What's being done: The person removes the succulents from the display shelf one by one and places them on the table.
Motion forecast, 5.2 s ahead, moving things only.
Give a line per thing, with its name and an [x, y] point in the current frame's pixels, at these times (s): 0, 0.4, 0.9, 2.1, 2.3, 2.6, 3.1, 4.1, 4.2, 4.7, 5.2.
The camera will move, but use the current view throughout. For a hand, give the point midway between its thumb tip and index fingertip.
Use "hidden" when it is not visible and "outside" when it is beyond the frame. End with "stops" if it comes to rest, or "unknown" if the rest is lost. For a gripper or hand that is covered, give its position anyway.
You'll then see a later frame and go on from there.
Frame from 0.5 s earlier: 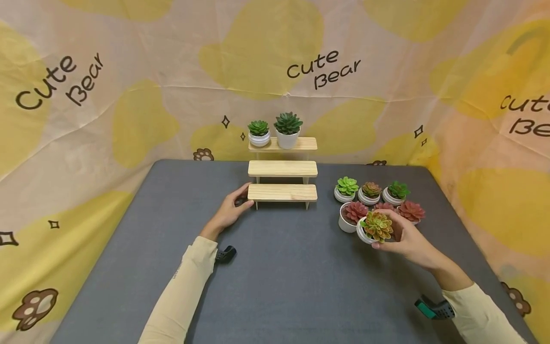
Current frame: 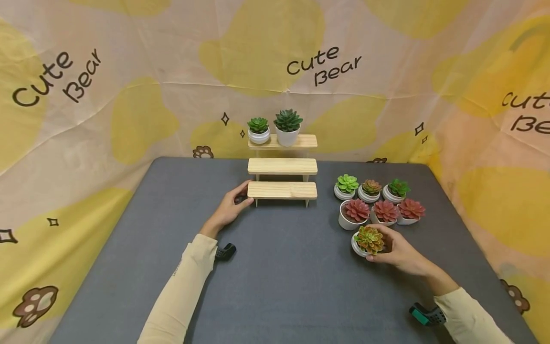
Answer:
right hand: [362, 243] [360, 243] [359, 244] [358, 187] [340, 170] [321, 151] [305, 133] [287, 124] [286, 125] [286, 128] [295, 129]

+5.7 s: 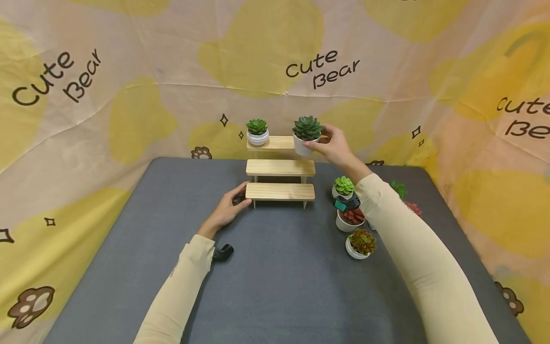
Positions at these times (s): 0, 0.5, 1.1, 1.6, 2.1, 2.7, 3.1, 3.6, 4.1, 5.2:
large dark green succulent in white pot: [306, 135] [313, 141] [325, 152] [336, 161] [350, 170] [363, 178] [371, 186] [383, 195] [393, 205] [400, 238]
right hand: [303, 134] [311, 142] [323, 152] [334, 161] [348, 170] [362, 179] [370, 187] [382, 198] [393, 210] [403, 238]

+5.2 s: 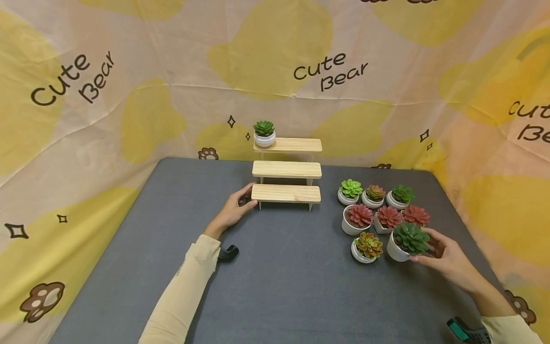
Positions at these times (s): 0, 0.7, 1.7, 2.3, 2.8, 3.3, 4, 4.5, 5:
right hand: [410, 242] [405, 246] [405, 249] [413, 246] [420, 231] [412, 214] [386, 188] [356, 172] [330, 165]

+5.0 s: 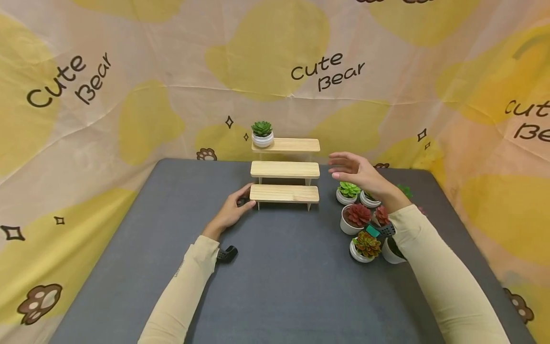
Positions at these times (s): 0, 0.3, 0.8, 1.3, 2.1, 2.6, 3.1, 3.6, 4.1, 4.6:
small green succulent in ribbed white pot: [262, 134] [262, 134] [262, 134] [262, 134] [262, 133] [262, 136] [274, 136] [294, 138] [305, 142] [318, 142]
right hand: [328, 165] [313, 158] [290, 145] [270, 132] [261, 133] [258, 138] [271, 136] [289, 139] [301, 144] [314, 144]

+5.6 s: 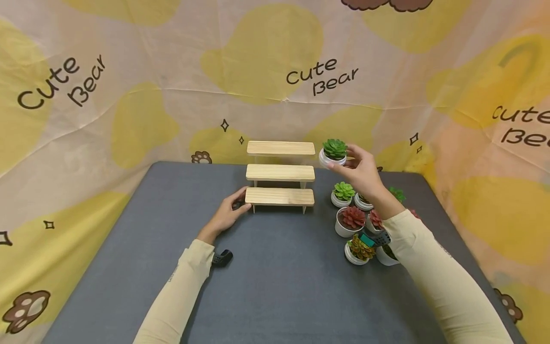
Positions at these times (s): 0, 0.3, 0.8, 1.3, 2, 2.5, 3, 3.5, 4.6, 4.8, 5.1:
small green succulent in ribbed white pot: [333, 154] [341, 158] [353, 166] [364, 171] [388, 178] [402, 193] [416, 200] [429, 215] [438, 236] [436, 241] [429, 245]
right hand: [330, 154] [337, 159] [349, 168] [361, 173] [384, 181] [399, 196] [413, 204] [424, 218] [433, 238] [431, 242] [426, 247]

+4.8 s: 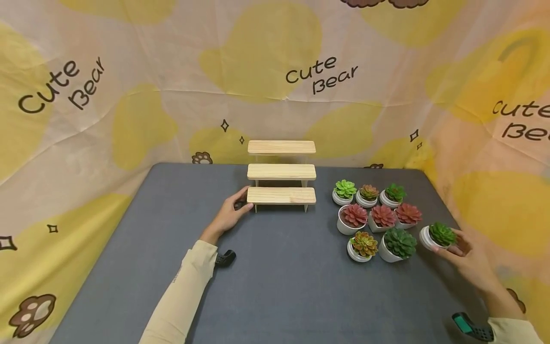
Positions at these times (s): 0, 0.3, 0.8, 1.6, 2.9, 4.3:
small green succulent in ribbed white pot: [438, 237] [431, 241] stops
right hand: [433, 239] [428, 243] [428, 244] [427, 245] [428, 242] [450, 215]

